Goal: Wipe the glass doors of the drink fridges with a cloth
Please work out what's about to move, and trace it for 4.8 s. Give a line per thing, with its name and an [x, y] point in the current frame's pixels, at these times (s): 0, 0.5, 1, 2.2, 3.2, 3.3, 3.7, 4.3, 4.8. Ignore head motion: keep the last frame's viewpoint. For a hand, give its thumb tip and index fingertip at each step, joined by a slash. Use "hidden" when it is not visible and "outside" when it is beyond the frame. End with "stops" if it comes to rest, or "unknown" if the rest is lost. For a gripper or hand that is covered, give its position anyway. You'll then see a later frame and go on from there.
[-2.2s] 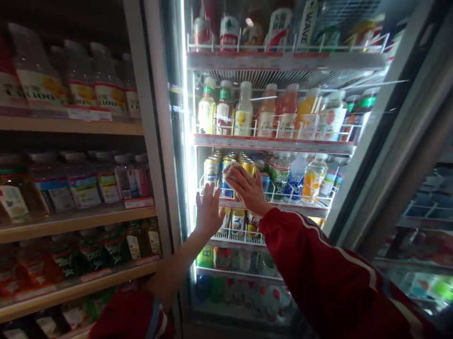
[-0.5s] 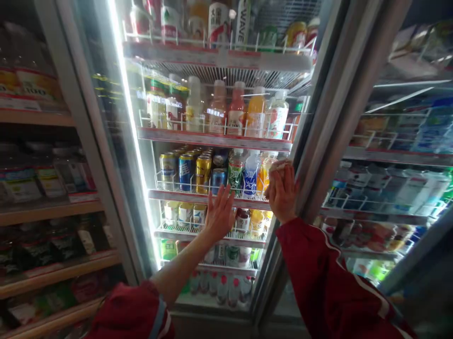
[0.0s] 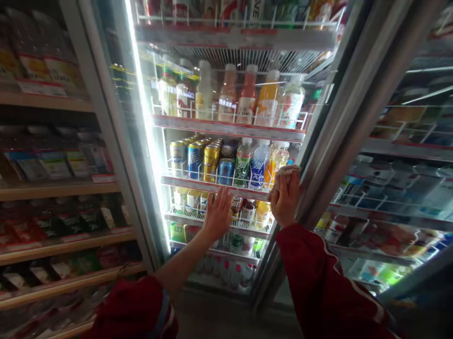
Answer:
beige cleaning cloth: [287, 177] [241, 185] [215, 179] [285, 184] [253, 182] [250, 182] [236, 182] [210, 191] [207, 197]
left hand: [229, 211]/[232, 195] [209, 221]/[210, 203] [199, 221]/[199, 203] [273, 196]/[286, 185] [255, 198]/[267, 191] [248, 195]/[259, 185] [232, 192]/[237, 180] [206, 206]/[206, 194] [204, 212]/[207, 196]
right hand: [272, 191]/[276, 176] [236, 197]/[231, 186] [211, 193]/[208, 181] [287, 195]/[292, 181] [280, 195]/[280, 181] [271, 195]/[271, 180] [232, 190]/[242, 171] [210, 186]/[217, 174] [194, 209]/[206, 183]

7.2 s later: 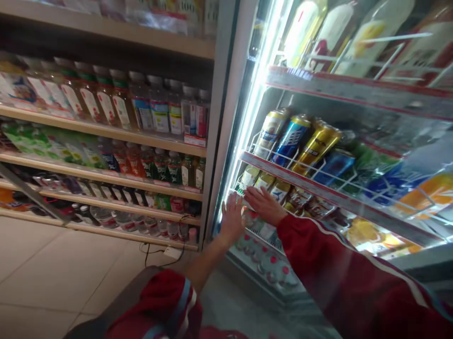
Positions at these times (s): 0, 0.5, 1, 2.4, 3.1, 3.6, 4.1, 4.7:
beige cleaning cloth: hidden hidden hidden [348, 214] outside outside outside outside
left hand: [241, 216]/[241, 198] [233, 219]/[234, 201] [237, 212]/[238, 194] [313, 218]/[327, 200] [348, 213]/[379, 196] [336, 183]/[362, 161] outside outside
right hand: [253, 200]/[244, 193] [244, 205]/[236, 199] [254, 203]/[244, 197] [349, 223]/[341, 208] outside outside outside outside

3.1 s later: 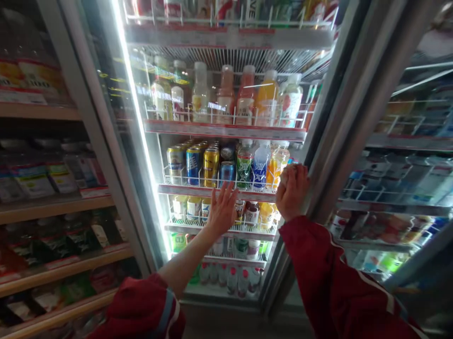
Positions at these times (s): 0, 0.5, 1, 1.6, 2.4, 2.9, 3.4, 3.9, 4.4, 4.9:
beige cleaning cloth: [290, 174] [278, 153] [258, 143] [252, 144] [151, 117] [136, 115] [186, 122] [199, 113] [247, 123] [260, 122]
left hand: [233, 206]/[238, 189] [215, 190]/[217, 173] [261, 163]/[269, 150] [251, 154]/[257, 140] [165, 124]/[151, 103] [153, 124]/[140, 102] [196, 132]/[192, 109] [175, 141]/[160, 117] unknown
right hand: [276, 185]/[284, 169] [269, 164]/[281, 145] [267, 157]/[280, 131] [264, 147]/[268, 129] [248, 137]/[250, 117] [248, 138]/[251, 118] [236, 138]/[235, 118] [199, 131]/[196, 120] [243, 139]/[242, 124] [251, 136]/[254, 121]

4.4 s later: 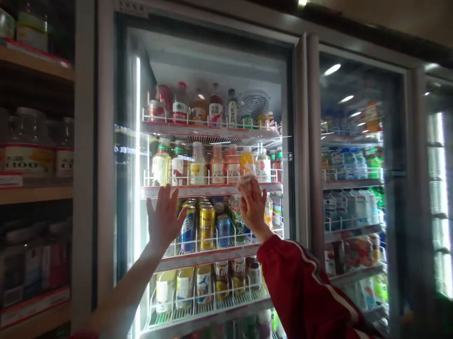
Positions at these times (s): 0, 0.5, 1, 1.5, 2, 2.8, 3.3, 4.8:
beige cleaning cloth: [247, 185] [257, 183] [276, 188] [265, 191] [248, 197] [230, 208] [234, 208] [220, 213]
right hand: [246, 197]/[243, 186] [252, 195]/[251, 183] [267, 197]/[270, 184] [256, 203]/[256, 190] [242, 209]/[241, 196] [232, 221]/[228, 209] [234, 221]/[232, 207] [235, 221]/[237, 204]

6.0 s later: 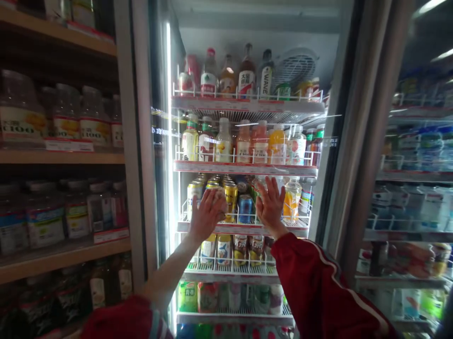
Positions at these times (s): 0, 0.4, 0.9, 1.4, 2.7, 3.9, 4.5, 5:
beige cleaning cloth: [216, 198] [202, 197] [202, 197] [204, 191] [287, 194] [286, 182] [255, 181] [242, 175]
left hand: [217, 210]/[221, 196] [207, 207]/[207, 192] [208, 206]/[207, 191] [209, 199]/[207, 184] [225, 207]/[226, 190] [236, 202]/[236, 184] [220, 204]/[217, 187] [207, 205]/[202, 187]
right hand: [258, 196]/[257, 183] [258, 196]/[257, 183] [259, 196]/[256, 183] [259, 197]/[257, 183] [278, 204]/[284, 189] [279, 194]/[280, 179] [255, 193]/[252, 179] [241, 188]/[237, 174]

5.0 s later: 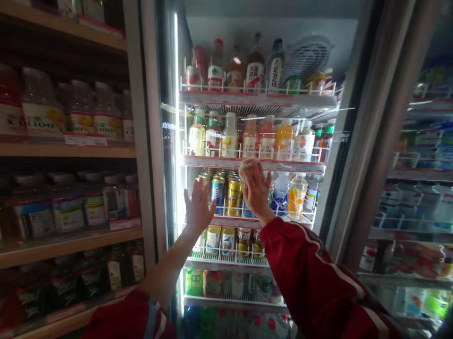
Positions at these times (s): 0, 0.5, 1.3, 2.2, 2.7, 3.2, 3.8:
beige cleaning cloth: [248, 170] [228, 167] [211, 203] [239, 208] [245, 220] [217, 219] [189, 224]
left hand: [214, 199]/[209, 182] [195, 205]/[190, 189] [187, 225]/[182, 207] [215, 238]/[211, 218] [229, 239]/[225, 222] [204, 242]/[200, 224] [182, 249]/[181, 228]
right hand: [247, 184]/[243, 170] [227, 180]/[221, 166] [214, 213]/[205, 206] [243, 222]/[233, 214] [251, 234]/[240, 227] [222, 232]/[210, 226] [196, 234]/[182, 228]

